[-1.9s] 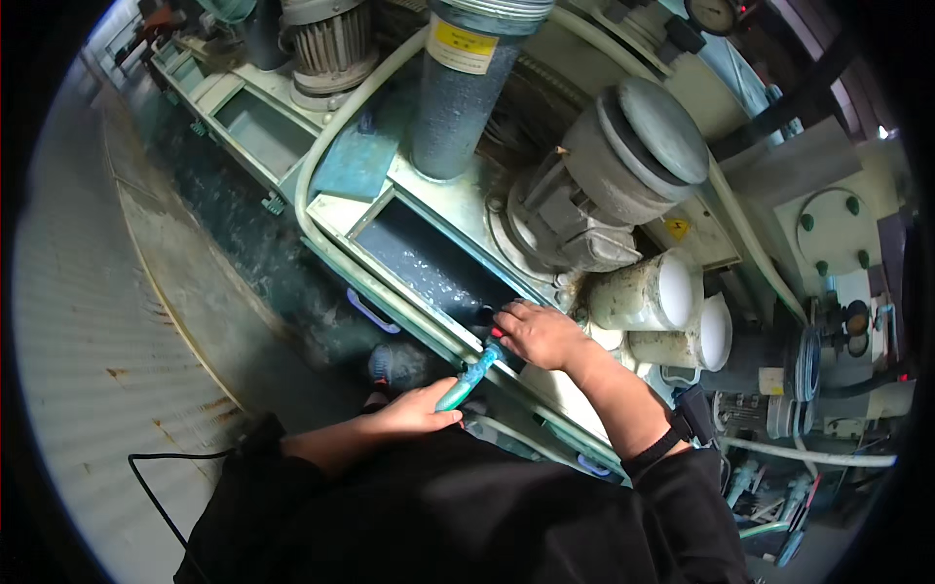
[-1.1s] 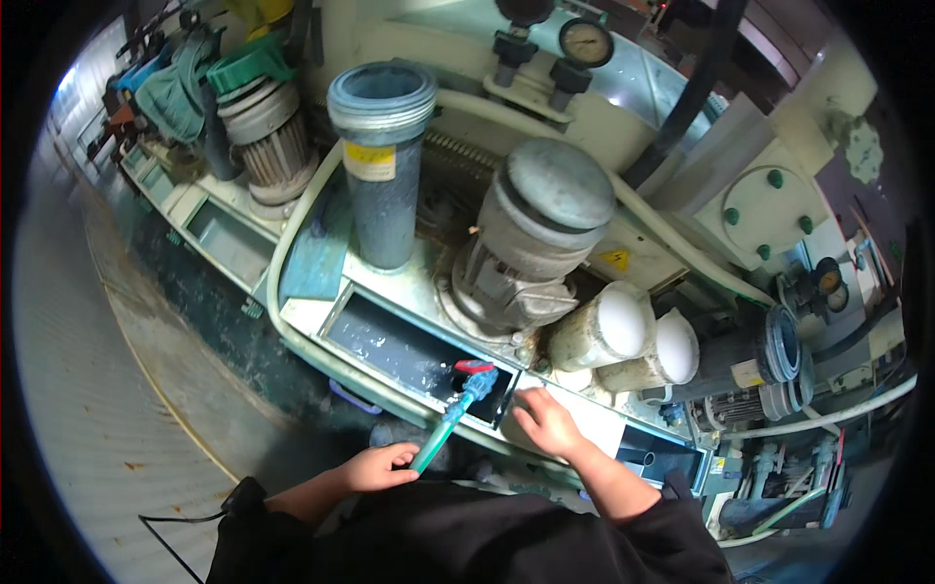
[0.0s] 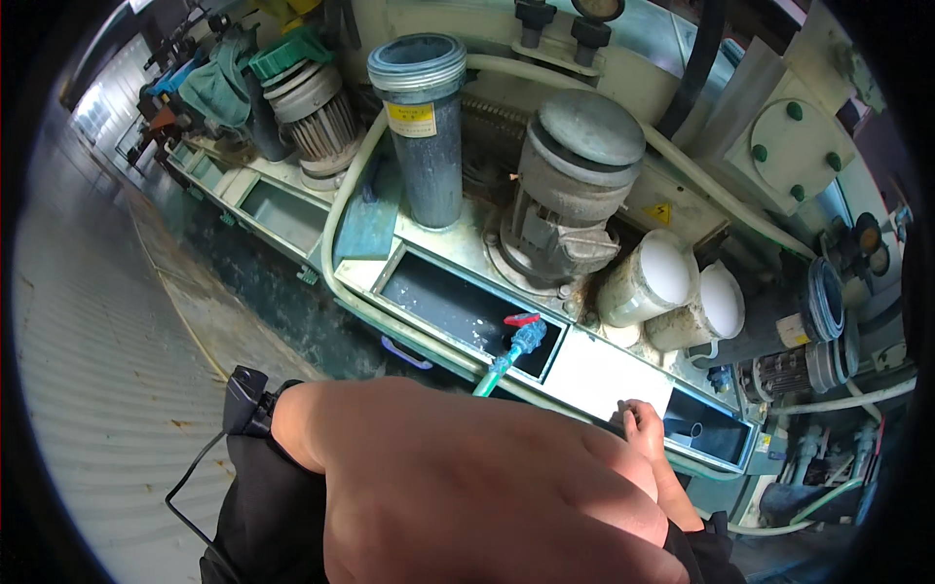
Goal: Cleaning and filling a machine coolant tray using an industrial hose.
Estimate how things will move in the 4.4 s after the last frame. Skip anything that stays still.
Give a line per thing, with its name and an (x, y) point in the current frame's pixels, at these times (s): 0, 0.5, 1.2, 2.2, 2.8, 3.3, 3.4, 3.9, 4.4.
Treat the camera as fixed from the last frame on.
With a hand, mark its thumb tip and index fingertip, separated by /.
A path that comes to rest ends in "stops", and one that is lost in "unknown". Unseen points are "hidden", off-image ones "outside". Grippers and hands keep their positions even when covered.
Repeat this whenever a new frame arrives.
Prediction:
green hose with blue valve and red lever: (494, 375) (494, 375) (494, 375) (494, 375) (494, 375) (494, 375) (494, 375) (494, 375) (582, 381)
left hand: outside outside outside (447, 277)/(507, 269) (447, 279)/(456, 316) (479, 305)/(471, 297) (475, 315)/(471, 307) (450, 361)/(453, 360) (471, 411)/(474, 397)
right hand: (628, 414)/(629, 405) (622, 414)/(624, 405) (622, 414)/(622, 407) (618, 396)/(617, 388) (614, 405)/(615, 398) (617, 408)/(617, 400) (629, 401)/(628, 391) (795, 222)/(820, 169) unknown

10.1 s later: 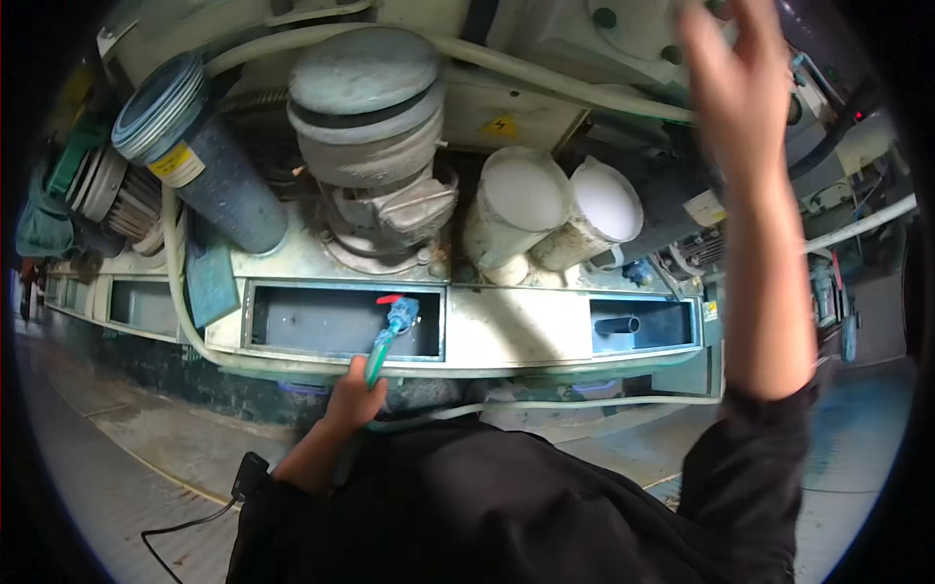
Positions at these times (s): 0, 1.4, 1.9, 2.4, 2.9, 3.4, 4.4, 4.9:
green hose with blue valve and red lever: (380, 350) (398, 344) (372, 334) (387, 372) (386, 382) (384, 409) (404, 387) (436, 378)
left hand: (386, 379)/(371, 364) (404, 388)/(393, 379) (357, 378)/(348, 358) (373, 421)/(363, 397) (375, 429)/(367, 410) (349, 454)/(348, 433) (375, 439)/(366, 417) (413, 435)/(403, 403)
right hand: (662, 92)/(656, 55) (559, 422)/(560, 407) (554, 415)/(556, 399) (550, 423)/(547, 411) (481, 352)/(472, 329) (401, 334)/(401, 311) (419, 316)/(411, 300) (433, 311)/(425, 296)

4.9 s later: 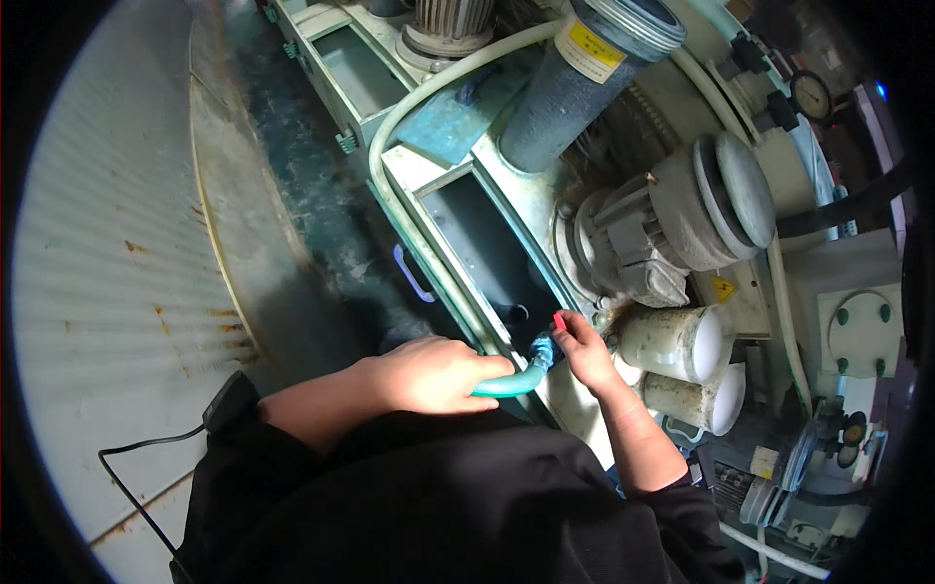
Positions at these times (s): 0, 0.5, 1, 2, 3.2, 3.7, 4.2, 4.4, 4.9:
green hose with blue valve and red lever: (523, 380) (519, 384) (508, 387) (499, 389) (493, 374) (470, 358) (416, 348) (412, 343) (406, 331)
left hand: (488, 407)/(503, 376) (472, 394)/(488, 371) (466, 410)/(485, 386) (458, 413)/(472, 398) (458, 394)/(478, 367) (439, 383)/(459, 350) (371, 355)/(407, 333) (366, 346)/(404, 324) (351, 329)/(391, 307)
right hand: (556, 332)/(556, 315) (547, 328)/(557, 321) (539, 326)/(549, 333) (534, 332)/(562, 321) (531, 320)/(552, 312) (556, 317)/(562, 315) (549, 316)/(551, 321) stops

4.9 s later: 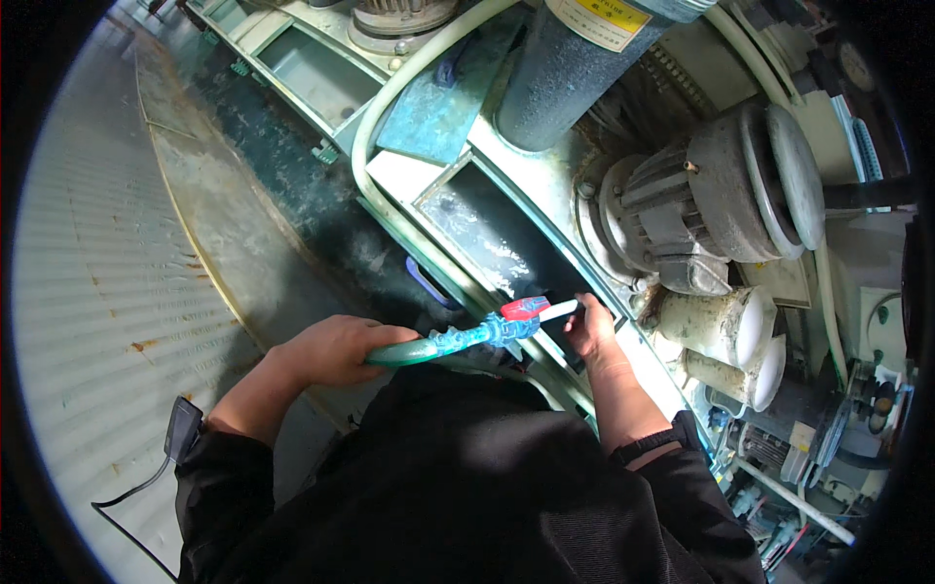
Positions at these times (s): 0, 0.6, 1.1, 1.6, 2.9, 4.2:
green hose with blue valve and red lever: (435, 346) (484, 376) (591, 443) (490, 375) (482, 389) (504, 399)
left hand: (379, 372)/(414, 341) (435, 408)/(465, 365) (562, 528)/(589, 435) (466, 437)/(486, 366) (454, 427)/(468, 376) (462, 429)/(472, 422)
right hand: (575, 294)/(584, 296) (574, 295)/(571, 304) (535, 304)/(536, 317) (571, 295)/(570, 318) (540, 347)/(539, 317) (545, 327)/(565, 327)

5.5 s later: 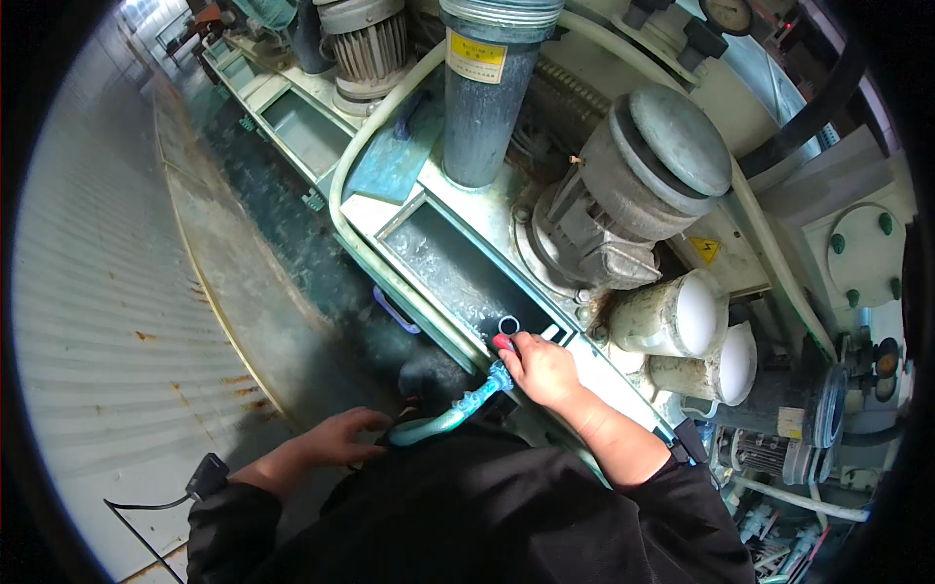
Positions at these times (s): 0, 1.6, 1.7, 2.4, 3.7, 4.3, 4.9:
green hose with blue valve and red lever: hidden (450, 414) (449, 414) (449, 415) (453, 420) (456, 418) (528, 416)
left hand: (382, 453)/(389, 423) (362, 464)/(372, 459) (362, 464)/(372, 459) (369, 465)/(390, 449) (395, 453)/(410, 427) (400, 457)/(414, 435) (480, 460)/(487, 425)

